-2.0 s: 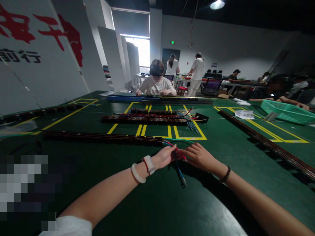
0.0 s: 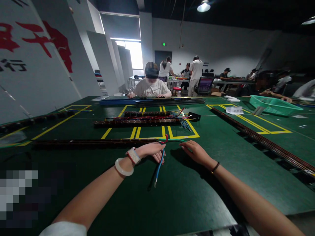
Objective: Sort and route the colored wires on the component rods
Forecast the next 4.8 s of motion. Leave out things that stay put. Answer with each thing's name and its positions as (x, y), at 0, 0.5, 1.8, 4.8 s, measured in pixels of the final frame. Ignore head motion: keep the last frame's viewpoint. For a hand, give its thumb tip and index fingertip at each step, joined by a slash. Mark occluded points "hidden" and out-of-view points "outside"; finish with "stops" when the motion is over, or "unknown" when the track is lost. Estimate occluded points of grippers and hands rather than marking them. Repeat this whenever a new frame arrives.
long dark rod with red, green and blue wires: (97, 143) (97, 144) (102, 137) (123, 129)
short dark rod with yellow and blue wires: (138, 124) (138, 124) (138, 124) (126, 149)
left hand: (164, 142)/(164, 149) (137, 147)/(137, 136) (136, 137)/(138, 131) (174, 217)/(180, 227)
right hand: (183, 148)/(179, 146) (149, 159)/(143, 143) (170, 135)/(169, 132) (120, 155)/(126, 146)

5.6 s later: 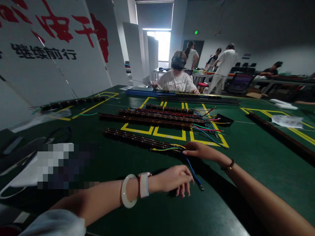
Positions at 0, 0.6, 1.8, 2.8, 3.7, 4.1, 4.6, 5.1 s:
left hand: (192, 178)/(192, 181) (188, 169)/(190, 171) (187, 155)/(192, 155) (182, 153)/(184, 157) (186, 153)/(187, 157) (185, 152)/(187, 156) (187, 157)/(190, 161) (186, 154)/(189, 162)
right hand: (183, 152)/(184, 151) (171, 153)/(169, 150) (186, 156)/(188, 161) (181, 137)/(181, 137) (204, 167)/(197, 164) (199, 169)/(192, 163) (167, 134)/(168, 134) (184, 129)/(182, 131)

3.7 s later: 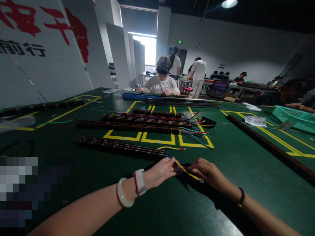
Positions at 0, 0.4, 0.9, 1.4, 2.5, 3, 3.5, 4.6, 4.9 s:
left hand: (176, 159)/(177, 163) (175, 157)/(177, 162) (177, 162)/(180, 166) (176, 160)/(179, 168) (170, 171)/(162, 166) (164, 171)/(162, 168) (177, 166)/(174, 168) (171, 158)/(176, 157) (169, 156)/(171, 156)
right hand: (193, 171)/(187, 169) (190, 174)/(182, 168) (157, 140)/(157, 140) (173, 134)/(171, 135) (168, 144)/(166, 141) (158, 141)/(157, 141) (185, 149)/(181, 146) (174, 159)/(175, 160) (170, 163)/(168, 158)

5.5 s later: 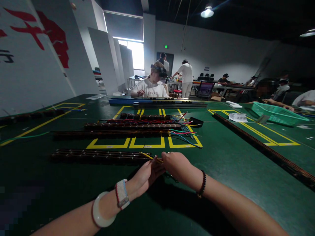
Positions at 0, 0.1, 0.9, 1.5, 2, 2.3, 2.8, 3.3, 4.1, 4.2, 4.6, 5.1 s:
left hand: (160, 159)/(162, 160) (160, 158)/(162, 160) (159, 157)/(162, 159) (160, 159)/(164, 160) (161, 160)/(164, 159) (161, 163)/(165, 161) (162, 162)/(165, 162) (160, 161)/(164, 166) (150, 163)/(144, 165) (145, 161)/(142, 159) (142, 158)/(144, 155) (158, 173)/(169, 169)
right hand: (167, 163)/(164, 160) (167, 161)/(164, 158) (165, 162)/(165, 163) (163, 150)/(163, 150) unknown

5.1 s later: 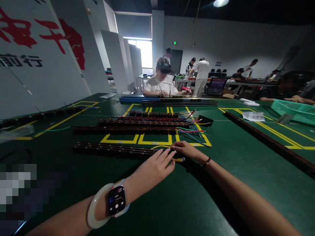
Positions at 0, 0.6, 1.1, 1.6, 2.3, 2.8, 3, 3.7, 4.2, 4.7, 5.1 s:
left hand: (165, 169)/(176, 166) (165, 171)/(157, 172) (168, 160)/(172, 163) (167, 161)/(170, 159) (165, 159)/(170, 160) (165, 160)/(170, 159) (166, 161)/(171, 163) (166, 161)/(171, 164) (166, 158)/(168, 167) (154, 163)/(152, 163) (148, 151)/(150, 148)
right hand: (172, 148)/(170, 150) (170, 164)/(172, 165) (169, 162)/(171, 166) (172, 159)/(170, 159) (172, 147)/(173, 146) (183, 160)/(182, 162) (173, 146)/(175, 145) (145, 142)/(147, 142) (172, 151)/(170, 149) (173, 150)/(171, 148) (173, 147)/(170, 146)

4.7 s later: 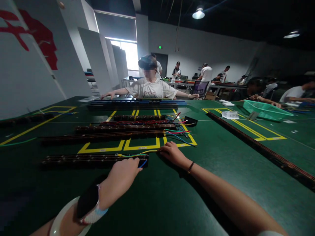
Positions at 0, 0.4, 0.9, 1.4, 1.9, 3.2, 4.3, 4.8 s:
left hand: (142, 169)/(139, 169) (135, 157)/(137, 154) (135, 155)/(143, 152) (156, 200)/(175, 197) (150, 170)/(142, 175) (157, 158)/(161, 157) (158, 160)/(161, 162) (160, 166)/(163, 162)
right hand: (161, 153)/(159, 151) (161, 150)/(158, 149) (160, 152)/(159, 150) (161, 153)/(159, 153) (160, 159)/(163, 161) (159, 163)/(156, 163) (171, 166)/(168, 159) (170, 149)/(170, 147)

